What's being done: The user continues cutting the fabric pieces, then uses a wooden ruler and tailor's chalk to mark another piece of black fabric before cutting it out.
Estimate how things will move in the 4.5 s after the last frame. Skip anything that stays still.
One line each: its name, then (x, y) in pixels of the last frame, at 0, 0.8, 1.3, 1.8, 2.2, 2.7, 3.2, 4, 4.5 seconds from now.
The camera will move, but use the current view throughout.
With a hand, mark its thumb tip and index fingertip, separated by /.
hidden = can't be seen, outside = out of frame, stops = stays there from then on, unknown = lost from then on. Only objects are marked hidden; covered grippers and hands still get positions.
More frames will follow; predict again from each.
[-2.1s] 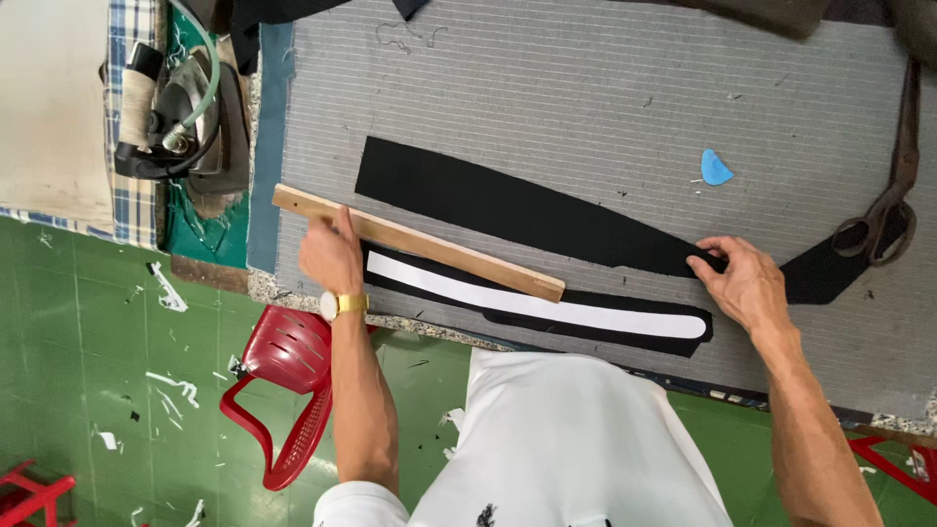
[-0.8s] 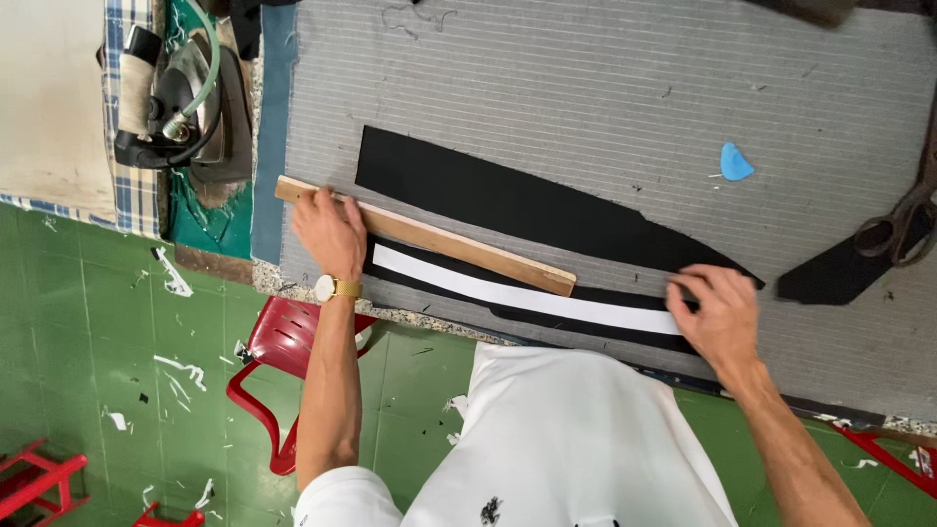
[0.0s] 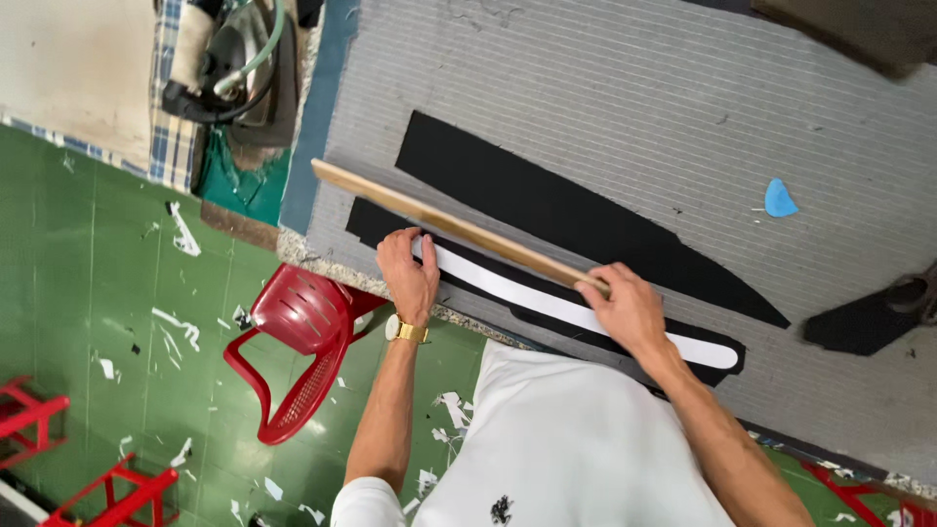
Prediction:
wooden ruler: (460, 228) (496, 228) (504, 220) stops
black strip with round-ended white interfacing: (564, 310) (564, 310) (552, 303) (529, 257) (531, 271) (536, 263) (529, 268) (519, 279) (515, 305)
left hand: (426, 237)/(420, 231) (414, 273)/(413, 266) (428, 282)/(426, 274) (486, 251)/(489, 247) (474, 231)/(478, 227) (452, 231)/(475, 245) (452, 237)/(466, 255) (476, 249)/(474, 277) (447, 244)/(425, 262)
right hand: (582, 287)/(588, 279) (648, 284)/(667, 261) (529, 310)/(522, 286) (558, 269)/(549, 263) (586, 297)/(573, 268) (645, 294)/(640, 266) (644, 294)/(637, 265) (651, 291)/(644, 267) (656, 347)/(648, 307)

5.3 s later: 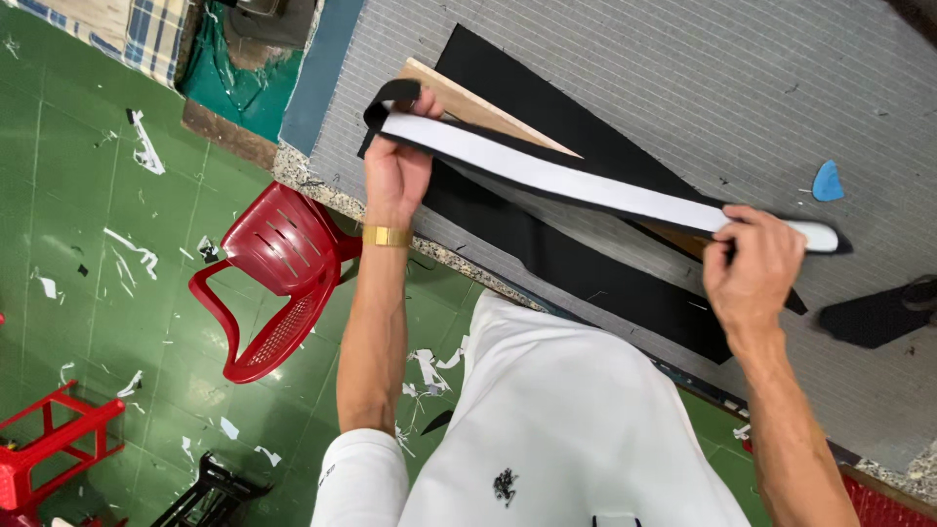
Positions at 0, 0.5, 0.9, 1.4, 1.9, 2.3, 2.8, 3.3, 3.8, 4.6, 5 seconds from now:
black strip with round-ended white interfacing: (593, 187) (674, 165) stops
plain black fabric strip: (549, 252) (555, 256) (559, 242) (597, 187) (600, 121) stops
black strip with pointed white interfacing: (377, 153) (377, 153) (377, 153) (377, 153) (541, 254) (540, 256) (538, 261) (552, 246) (570, 207) (553, 256) (549, 270)
left hand: (413, 125)/(411, 106) (519, 245)/(522, 225) (522, 243)/(531, 208) (505, 219)/(524, 182) (515, 253)/(515, 210) (511, 261)/(507, 216) (503, 258)/(504, 230) (480, 211)/(482, 197) (456, 188)/(459, 176) (437, 215)/(451, 211) (438, 231)/(449, 224)
right hand: (723, 239)/(719, 235) (612, 296)/(614, 290) (646, 264)/(647, 259) (717, 155)/(719, 151) (610, 302)/(622, 272) (612, 310)/(620, 280) (613, 291)/(622, 276) (660, 271)/(659, 255) (709, 254)/(713, 240) (697, 320)/(697, 312) (687, 338)/(680, 330)

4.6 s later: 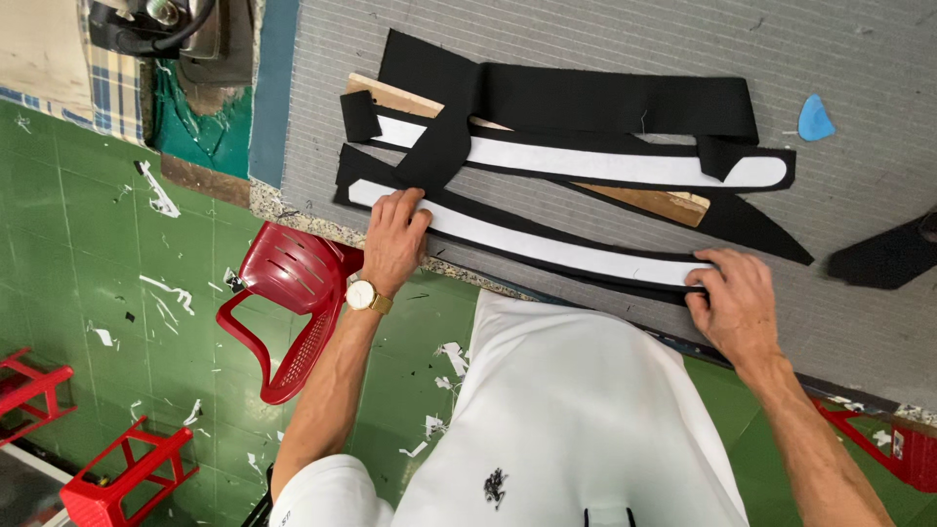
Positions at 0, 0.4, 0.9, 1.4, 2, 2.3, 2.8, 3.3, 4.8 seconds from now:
wooden ruler: (615, 193) (615, 193) (615, 193) (615, 193) (615, 193) (615, 193) (615, 193) (525, 154) (507, 181)
black strip with round-ended white interfacing: (574, 162) (574, 162) (574, 162) (574, 162) (573, 165) (575, 167) (563, 186) (543, 254) (543, 254)
plain black fabric strip: (556, 100) (556, 100) (568, 101) (618, 111) (555, 238) stops
black strip with pointed white interfacing: (534, 247) (535, 262) (576, 280) stops
left hand: (411, 225)/(422, 219) (416, 241)/(424, 233) (458, 158)/(427, 125) (412, 159)/(417, 150) (458, 166)/(462, 129) (466, 160)/(472, 130) (448, 200)/(437, 181) (500, 193)/(496, 182) (515, 182)/(493, 190)
right hand: (697, 290)/(695, 282) (690, 310)/(681, 303) (761, 182)/(774, 158) (785, 147)/(792, 127) (723, 215)/(727, 187) (714, 188)/(718, 156) (714, 213)/(713, 192) (667, 225)/(683, 197) (804, 136)/(830, 115)

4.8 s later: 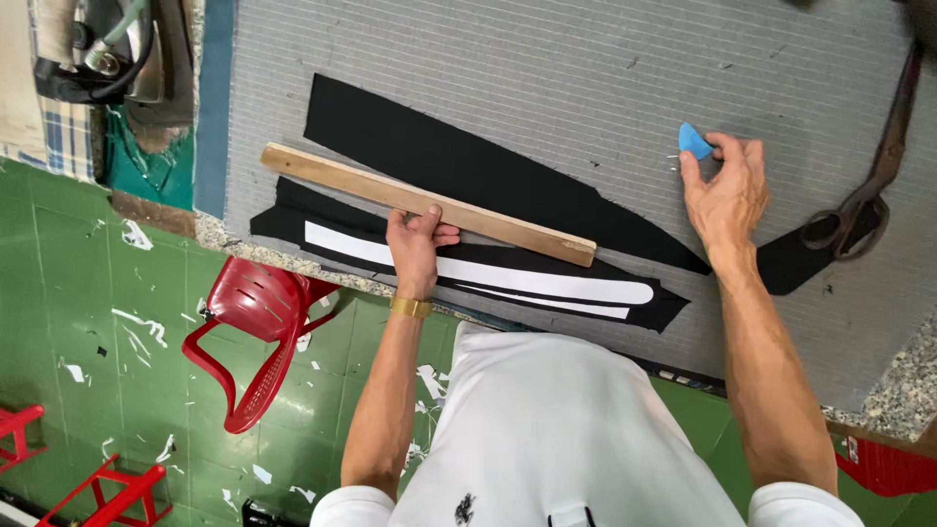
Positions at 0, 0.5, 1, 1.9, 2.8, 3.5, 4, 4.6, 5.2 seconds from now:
wooden ruler: (429, 205) (435, 200) (440, 197) (447, 203) (446, 198) (425, 194) (406, 190) (432, 195) (453, 200)
blue tailor's chalk: (693, 142) (692, 148) (691, 143) (570, 288) (575, 292) (361, 143) (299, 129) (386, 161) (728, 250)
left hand: (433, 205)/(416, 214) (435, 198)/(420, 212) (447, 198)/(433, 212) (450, 206)/(392, 179) (466, 210)/(398, 180) (463, 211)/(396, 182) (459, 207)/(397, 179) (466, 209)/(400, 179) (472, 212)/(404, 186)
right hand: (684, 155)/(704, 137) (685, 157)/(710, 144) (686, 158)/(701, 144) (571, 291)/(577, 283) (573, 294)/(580, 290) (374, 148)/(370, 129) (316, 130)/(306, 119) (402, 165)/(393, 157) (734, 255)/(728, 240)

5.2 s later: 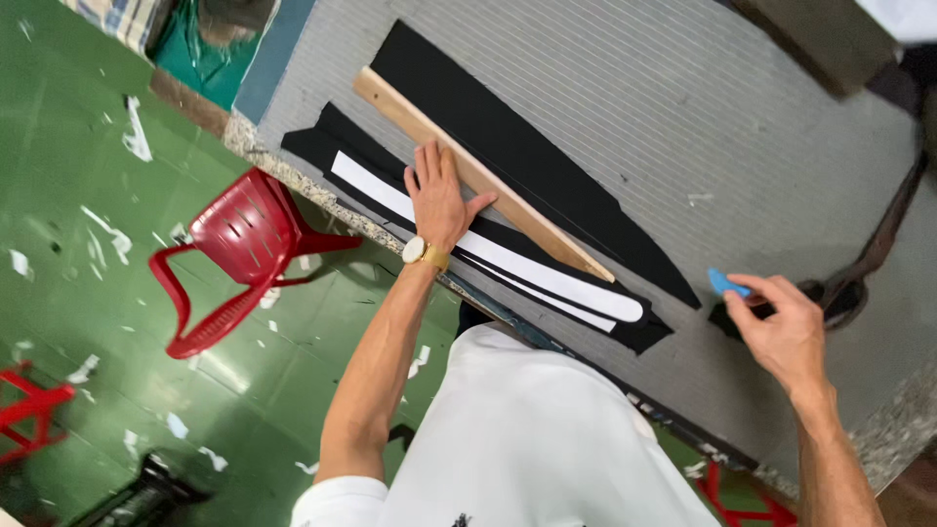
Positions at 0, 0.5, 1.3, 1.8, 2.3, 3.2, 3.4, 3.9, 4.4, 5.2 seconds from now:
wooden ruler: (483, 179) (488, 195) (389, 144) (495, 320) stops
blue tailor's chalk: (725, 284) (685, 290) (642, 248) (642, 244) (644, 242) (633, 237) (636, 235) (629, 234) (630, 230) (645, 240)
left hand: (499, 192)/(444, 149) (486, 178)/(436, 172) (434, 232)/(430, 201) (505, 324)/(503, 292) (511, 322)/(508, 290) stops
right hand: (727, 294)/(724, 280) (690, 302)/(694, 280) (644, 256)/(646, 240) (649, 253)/(641, 233) (644, 252)/(644, 230) (637, 246)/(640, 229) (642, 245)/(645, 230) (634, 242)/(636, 230) (633, 241)/(631, 227) (643, 243)/(640, 231)

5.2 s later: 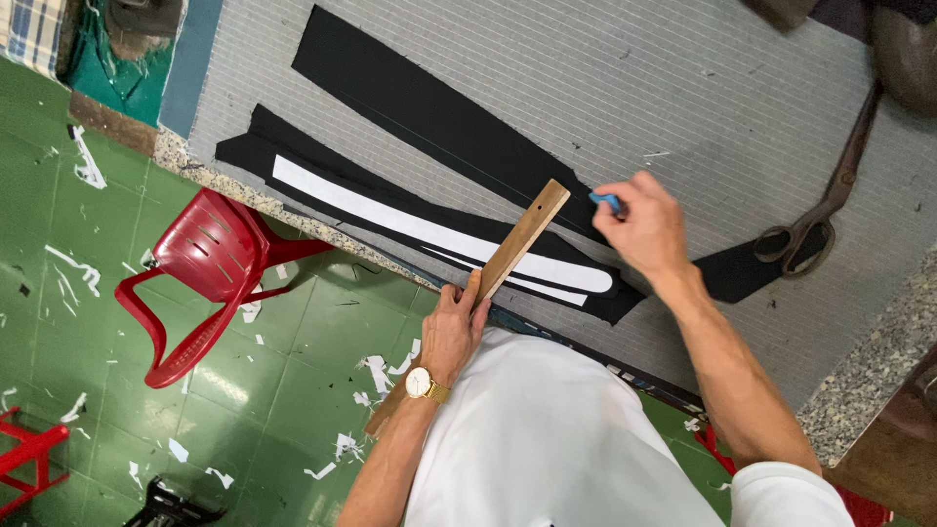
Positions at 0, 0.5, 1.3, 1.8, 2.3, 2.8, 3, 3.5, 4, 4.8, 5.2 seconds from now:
wooden ruler: (471, 305) (364, 259) (245, 173) (245, 174) (244, 175) (245, 176) (246, 178) (244, 179) (246, 178) (185, 97) (419, 145)
blue tailor's chalk: (605, 202) (546, 139) (322, 27) (326, 32) (322, 40) (320, 40) (320, 43) (322, 45) (319, 41) (582, 107) (701, 205)
left hand: (487, 302)/(479, 270) (379, 251)/(372, 224) (262, 169)/(247, 138) (261, 174)/(249, 145) (260, 173)/(249, 144) (261, 173)/(249, 144) (261, 174)/(249, 146) (260, 174)/(249, 146) (261, 176)/(250, 147) (210, 118)/(215, 116) (401, 134)/(392, 134)
right hand: (604, 205)/(599, 193) (548, 146)/(546, 123) (330, 36)/(317, 20) (333, 41)/(320, 25) (328, 47)/(318, 36) (326, 47)/(317, 39) (326, 49)/(320, 42) (328, 52)/(321, 42) (326, 49)/(319, 41) (585, 112)/(588, 96) (702, 208)/(710, 199)

